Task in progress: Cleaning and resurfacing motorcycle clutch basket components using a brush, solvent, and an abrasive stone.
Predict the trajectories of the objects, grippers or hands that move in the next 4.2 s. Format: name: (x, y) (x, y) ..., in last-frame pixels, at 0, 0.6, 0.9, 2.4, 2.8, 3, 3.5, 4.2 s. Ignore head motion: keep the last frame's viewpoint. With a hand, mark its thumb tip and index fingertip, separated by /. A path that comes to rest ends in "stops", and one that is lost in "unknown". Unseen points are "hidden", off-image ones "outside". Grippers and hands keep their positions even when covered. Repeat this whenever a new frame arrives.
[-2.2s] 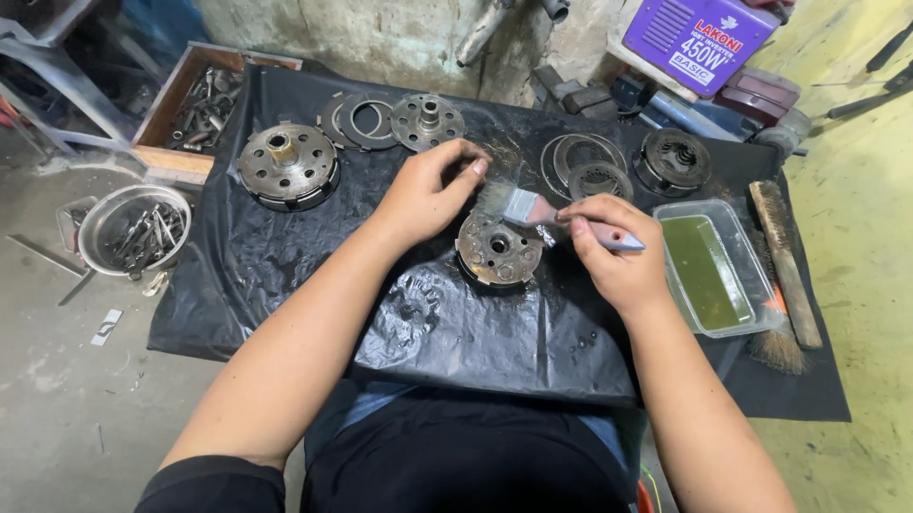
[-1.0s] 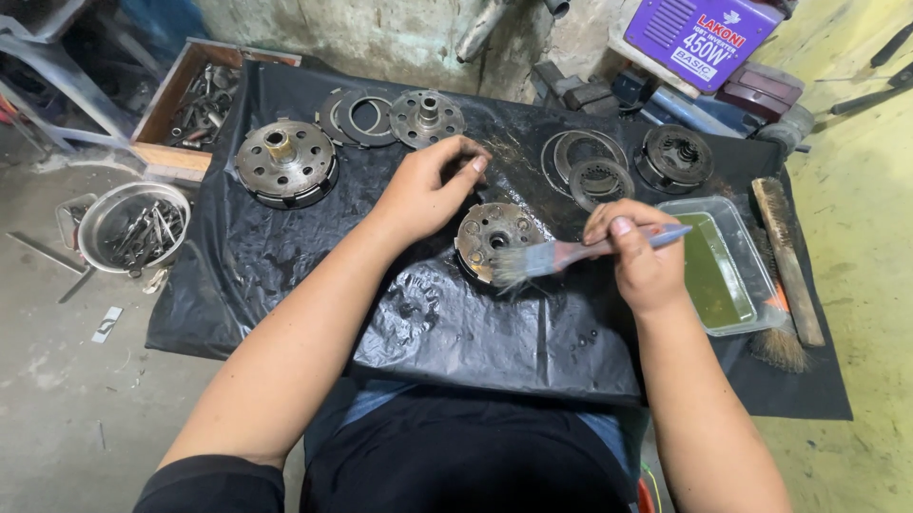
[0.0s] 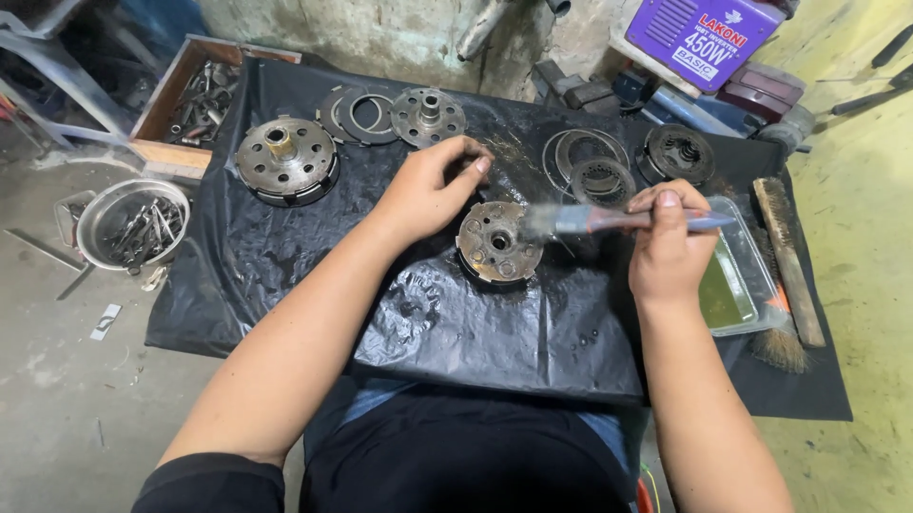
paintbrush with pink and blue handle: (616, 219) (616, 220) (600, 213) (596, 226) (584, 243) (620, 230) (612, 237) (619, 207)
right hand: (669, 186)/(641, 207) (658, 197)/(634, 218) (636, 201)/(619, 215) (637, 202)/(616, 216) (624, 204)/(606, 229) (664, 193)/(643, 218) (653, 193)/(636, 221) (659, 181)/(637, 207)

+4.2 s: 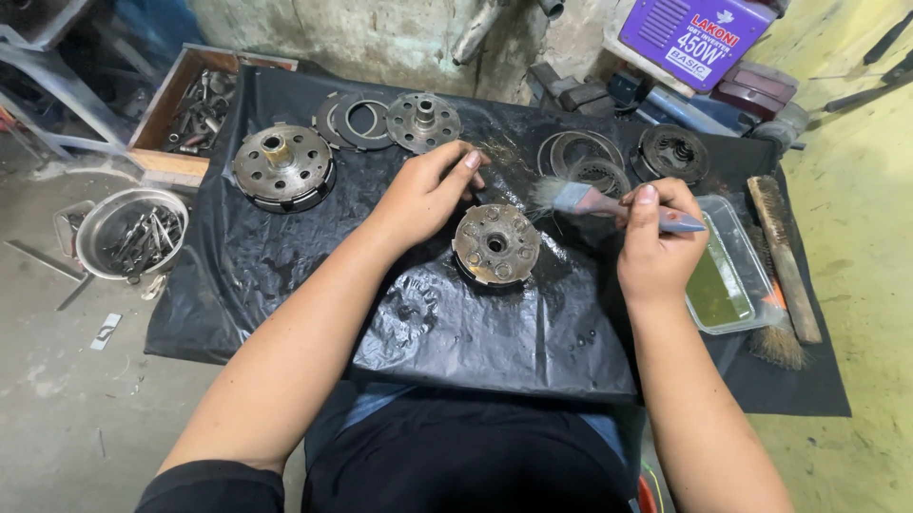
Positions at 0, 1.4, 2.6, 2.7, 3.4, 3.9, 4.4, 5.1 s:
paintbrush with pink and blue handle: (613, 208) (611, 202) (650, 200) (656, 200) (912, 266) (820, 288) (788, 281) (788, 281)
left hand: (475, 156)/(486, 165) (481, 172)/(487, 165) (483, 173)/(489, 163) (482, 171)/(490, 163) (471, 166)/(484, 164) (437, 163)/(468, 136) (455, 154)/(467, 146) (456, 158)/(471, 148)
right hand: (652, 182)/(631, 207) (650, 177)/(631, 198) (647, 187)/(626, 211) (625, 194)/(617, 209) (853, 263)/(812, 261) (800, 282)/(790, 293) (777, 287)/(766, 210) (779, 284)/(760, 215)

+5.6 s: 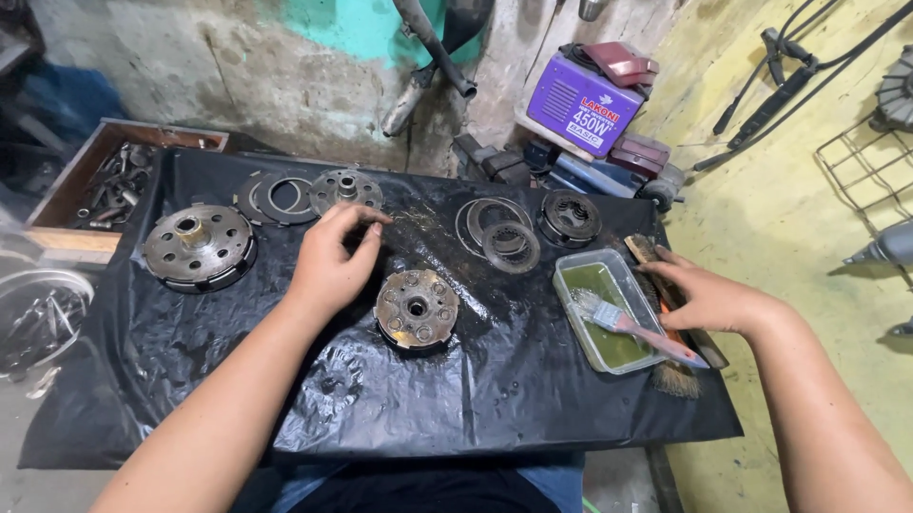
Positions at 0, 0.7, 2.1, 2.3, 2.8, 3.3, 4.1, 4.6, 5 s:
gray abrasive stone block: hidden hidden (695, 246) (658, 230) (507, 187) (504, 230) (447, 302) (459, 281) (465, 274)
left hand: (373, 231)/(387, 223) (375, 227)/(387, 222) (382, 232)/(392, 226) (382, 233)/(392, 228) (381, 234)/(392, 227) (405, 250)/(416, 240) (409, 253)/(435, 249) (409, 253)/(437, 247) (411, 253)/(438, 255)
right hand: (661, 322)/(638, 266) (642, 340)/(641, 262) (775, 256)/(658, 217) (738, 249)/(617, 202) (486, 223)/(551, 161) (514, 216)/(516, 194) (434, 309)/(441, 288) (443, 291)/(449, 273) (453, 275)/(461, 264)

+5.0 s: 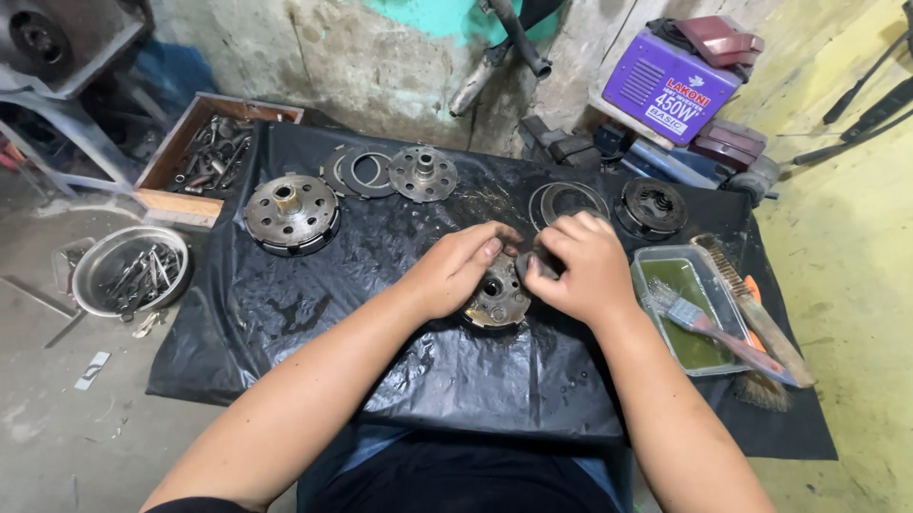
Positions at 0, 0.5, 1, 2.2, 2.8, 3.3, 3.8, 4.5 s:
gray abrasive stone block: (544, 261) (535, 289) (542, 272) (529, 276) (535, 261) (535, 269) (540, 257) (533, 272)
right hand: (531, 261)/(540, 250) (520, 293)/(530, 284) (524, 270)/(535, 261) (508, 278)/(520, 272) (520, 254)/(532, 253) (517, 266)/(530, 261) (523, 254)/(539, 250) (518, 271)/(530, 262)

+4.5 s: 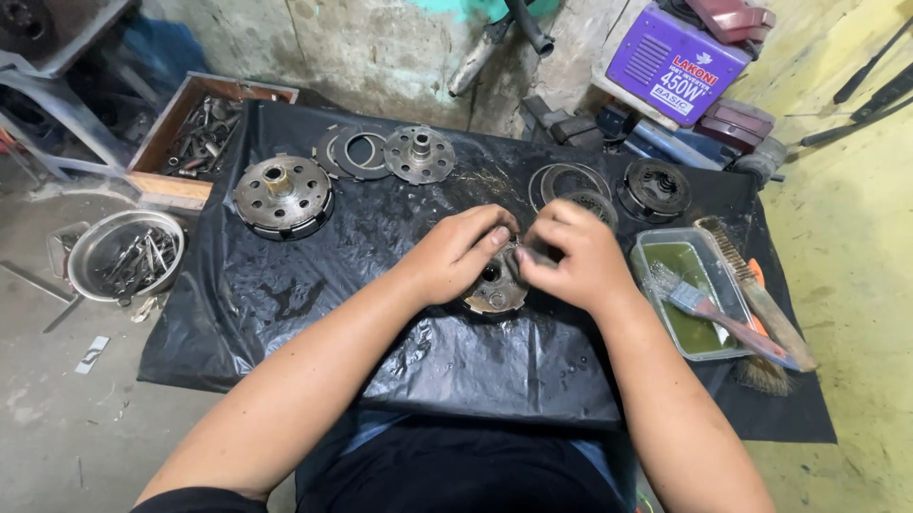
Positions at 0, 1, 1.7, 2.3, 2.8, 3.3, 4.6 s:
gray abrasive stone block: (532, 256) (543, 243) (542, 258) (533, 282) (538, 261) (563, 225) (540, 227)
small round clutch basket with rivets: (494, 278) (494, 276) (493, 278) (490, 277) (490, 278) (496, 273) (495, 239)
left hand: (507, 226)/(516, 226) (503, 223)/(517, 227) (505, 222)/(517, 228) (505, 222)/(516, 221) (505, 223)/(515, 220) (517, 299)/(522, 226) (516, 287)/(505, 187)
right hand: (517, 255)/(529, 246) (527, 240)/(538, 237) (520, 260)/(532, 255) (515, 281)/(530, 274) (518, 261)/(537, 250) (560, 207)/(564, 216) (556, 206)/(547, 209)

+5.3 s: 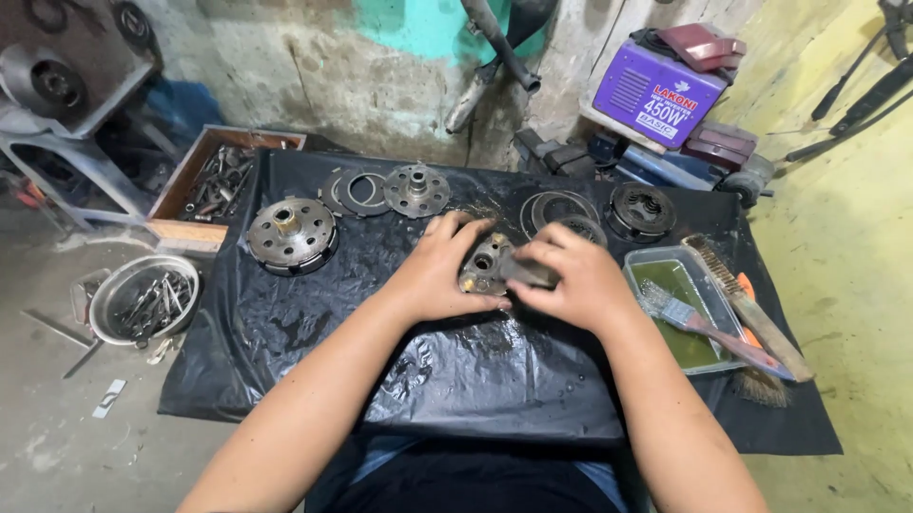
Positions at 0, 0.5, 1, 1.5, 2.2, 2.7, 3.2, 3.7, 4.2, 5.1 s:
gray abrasive stone block: (528, 271) (530, 266) (526, 267) (527, 277) (530, 278) (537, 255) (528, 279) (530, 268) stops
right hand: (515, 289)/(516, 259) (516, 283)/(518, 258) (512, 282)/(514, 258) (510, 292)/(511, 269) (512, 294)/(513, 270) (523, 269)/(527, 246) (510, 294)/(512, 269) (517, 282)/(519, 258) stops

